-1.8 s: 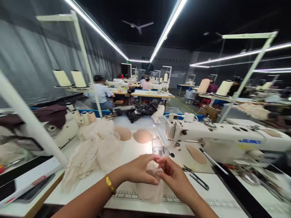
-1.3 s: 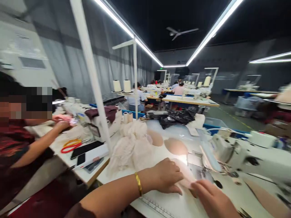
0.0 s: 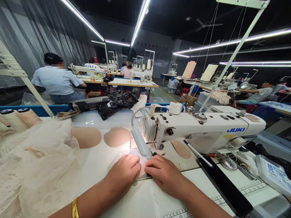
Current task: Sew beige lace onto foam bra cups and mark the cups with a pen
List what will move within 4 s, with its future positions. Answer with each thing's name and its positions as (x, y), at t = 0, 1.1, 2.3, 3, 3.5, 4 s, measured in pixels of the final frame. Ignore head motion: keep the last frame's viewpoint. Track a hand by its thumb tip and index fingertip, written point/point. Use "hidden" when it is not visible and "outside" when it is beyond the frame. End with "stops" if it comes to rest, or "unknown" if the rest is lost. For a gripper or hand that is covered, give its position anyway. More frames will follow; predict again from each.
lace-covered beige foam bra cup: (139, 167) (137, 165) (135, 152) outside outside outside
left hand: (136, 166)/(136, 176) (141, 160)/(141, 164) unknown
right hand: (152, 170)/(144, 173) (151, 166)/(144, 168) (149, 166)/(146, 167) (138, 217)/(130, 191) outside/(146, 185) outside/(147, 184)

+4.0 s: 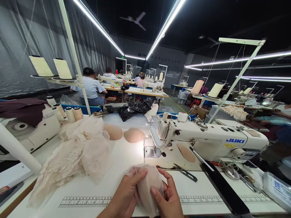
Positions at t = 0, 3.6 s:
lace-covered beige foam bra cup: (148, 188) (154, 160)
left hand: (147, 166)/(149, 168) (152, 156)/(151, 158)
right hand: (153, 188)/(158, 170) (167, 151)/(162, 150)

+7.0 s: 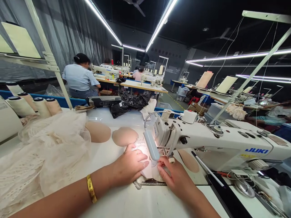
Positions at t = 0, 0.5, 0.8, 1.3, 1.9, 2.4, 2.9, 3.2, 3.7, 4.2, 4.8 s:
lace-covered beige foam bra cup: (148, 165) (145, 158) (143, 152) (140, 145) stops
sheer beige lace piece: hidden hidden hidden (68, 174) (90, 211) outside (111, 203) (112, 208) outside (125, 167) (137, 169)
beige foam bra cup: (99, 131) (99, 131) (99, 131) (99, 131) (99, 131) (99, 131) (104, 136) (107, 140) (112, 189) (128, 159) (141, 167)
right hand: (161, 166)/(157, 165) (157, 172)/(152, 176) (157, 169)/(152, 169) (158, 170)/(153, 167) (125, 189)/(123, 183) (100, 203)/(109, 202) (127, 174)/(133, 179) (134, 167)/(134, 175) (123, 194)/(127, 192) (147, 176)/(137, 180) (154, 174)/(145, 176)

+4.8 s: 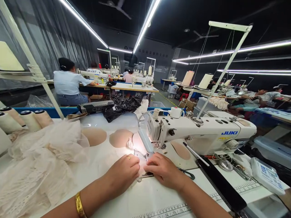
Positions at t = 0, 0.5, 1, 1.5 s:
sheer beige lace piece: (136, 165) (141, 167) (142, 166) (142, 164)
left hand: (137, 169)/(135, 176) (141, 170)/(141, 174) (142, 169)/(145, 172) (144, 159)/(143, 165)
right hand: (152, 167)/(144, 170) (155, 169)/(148, 175) (155, 167)/(147, 168) (155, 161)/(147, 159)

